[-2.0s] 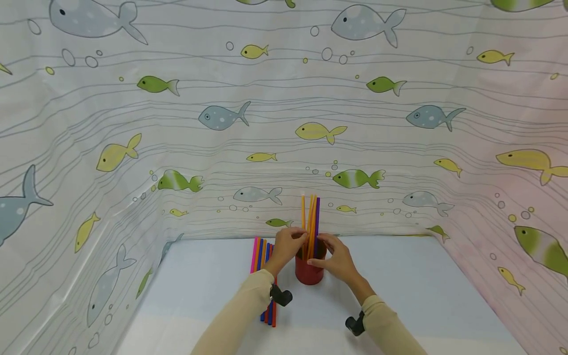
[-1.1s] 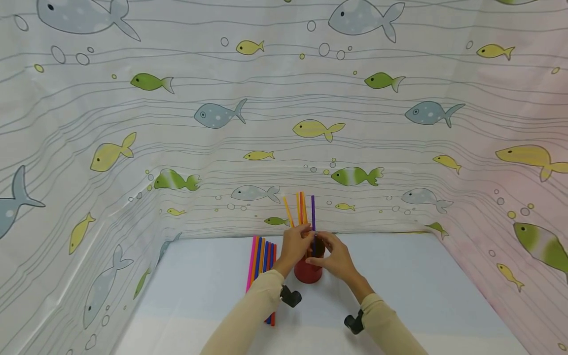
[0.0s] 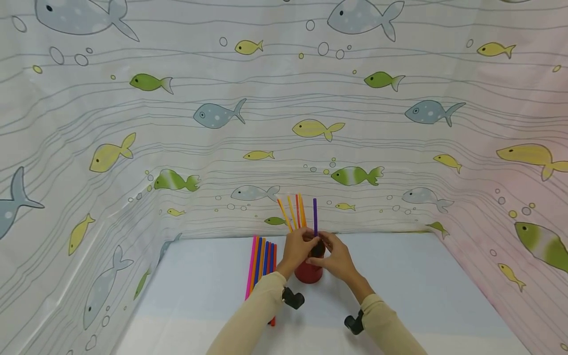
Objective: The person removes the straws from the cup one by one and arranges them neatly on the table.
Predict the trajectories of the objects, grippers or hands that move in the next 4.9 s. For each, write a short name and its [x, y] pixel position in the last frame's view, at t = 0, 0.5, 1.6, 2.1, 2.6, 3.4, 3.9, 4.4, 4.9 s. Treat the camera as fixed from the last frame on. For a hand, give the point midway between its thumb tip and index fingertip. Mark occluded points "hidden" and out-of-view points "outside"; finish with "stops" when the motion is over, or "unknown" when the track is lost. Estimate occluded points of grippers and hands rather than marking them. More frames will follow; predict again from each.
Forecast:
purple straw: [316, 227] [312, 227] [301, 198] [260, 203] [248, 250] [242, 268] stops
left hand: [313, 237] [309, 237] [299, 202] [257, 203] [243, 243] [239, 263] [240, 265] [240, 266] [249, 247]

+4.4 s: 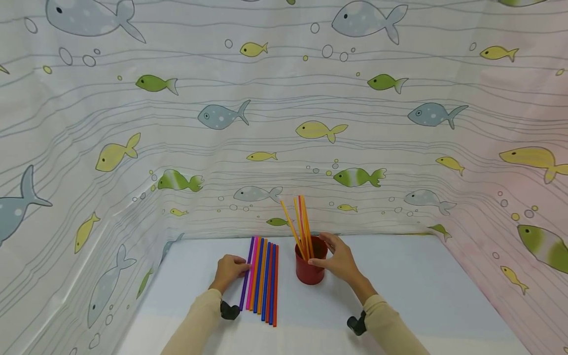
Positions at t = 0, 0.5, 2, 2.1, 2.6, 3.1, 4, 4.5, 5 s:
orange straw: [307, 226] [307, 226] [307, 225] [307, 225] [305, 219] [306, 221] [280, 180] [259, 189] [243, 231]
left hand: [242, 266] [251, 247] [303, 234] [302, 234] [298, 223] [297, 224] [275, 178] [252, 184] [236, 223]

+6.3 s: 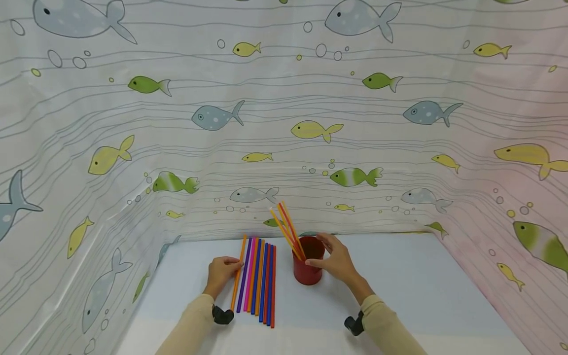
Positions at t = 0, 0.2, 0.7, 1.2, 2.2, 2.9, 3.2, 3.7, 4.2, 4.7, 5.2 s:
yellow straw: hidden hidden hidden hidden hidden [306, 224] [306, 224] [306, 225] [310, 224] [318, 212] [341, 204]
left hand: [234, 265] [234, 266] [238, 251] [286, 248] [307, 244] [309, 246] [309, 246] [309, 243] [309, 244] [307, 241] [305, 240]
right hand: [306, 249] [306, 249] [306, 249] [307, 247] [316, 248] [315, 231] [309, 221] [302, 223] [305, 223] [314, 202] [338, 195]

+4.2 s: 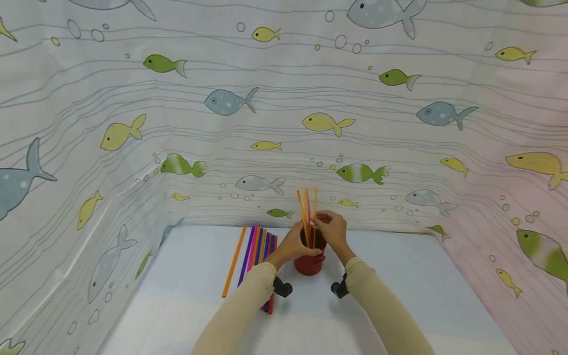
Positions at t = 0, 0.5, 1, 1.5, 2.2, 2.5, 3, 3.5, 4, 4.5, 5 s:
yellow straw: [315, 217] [325, 205] [348, 199] [348, 231] [345, 263] [344, 270] [342, 273] [341, 276] stops
right hand: [309, 216] [321, 196] [345, 190] [345, 218] [340, 249] [339, 256] [337, 261] [336, 263] [339, 259] [326, 227] [300, 227]

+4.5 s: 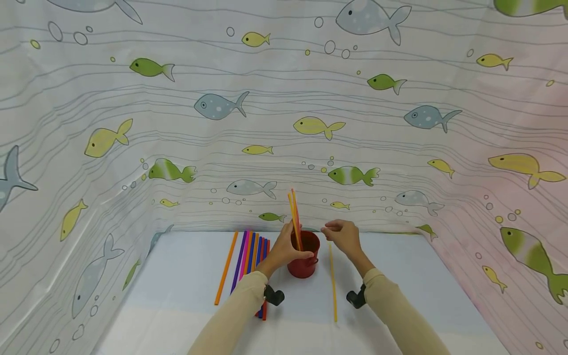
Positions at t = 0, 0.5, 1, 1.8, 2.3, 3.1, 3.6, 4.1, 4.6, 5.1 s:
yellow straw: hidden [293, 218] [293, 218] [297, 218] [313, 204] [340, 222] [342, 255] [341, 269] [340, 274] [340, 276]
right hand: [319, 229] [293, 230] [291, 236] [294, 229] [308, 206] [334, 223] [336, 253] [335, 265] [333, 272] [333, 272]

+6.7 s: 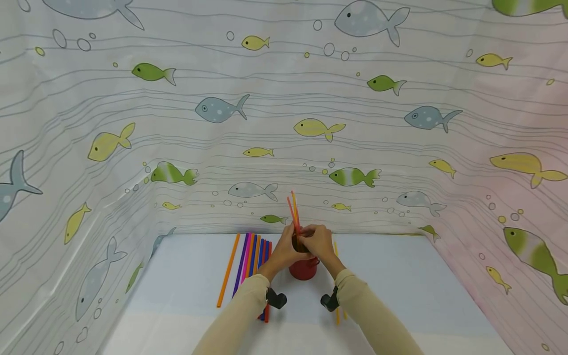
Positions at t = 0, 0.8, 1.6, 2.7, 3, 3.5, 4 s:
thin red straw: [296, 224] [295, 224] [304, 215] [342, 225] [345, 245] [348, 259] [347, 269]
right hand: [294, 236] [295, 237] [300, 223] [338, 224] [342, 243] [345, 255] [343, 265]

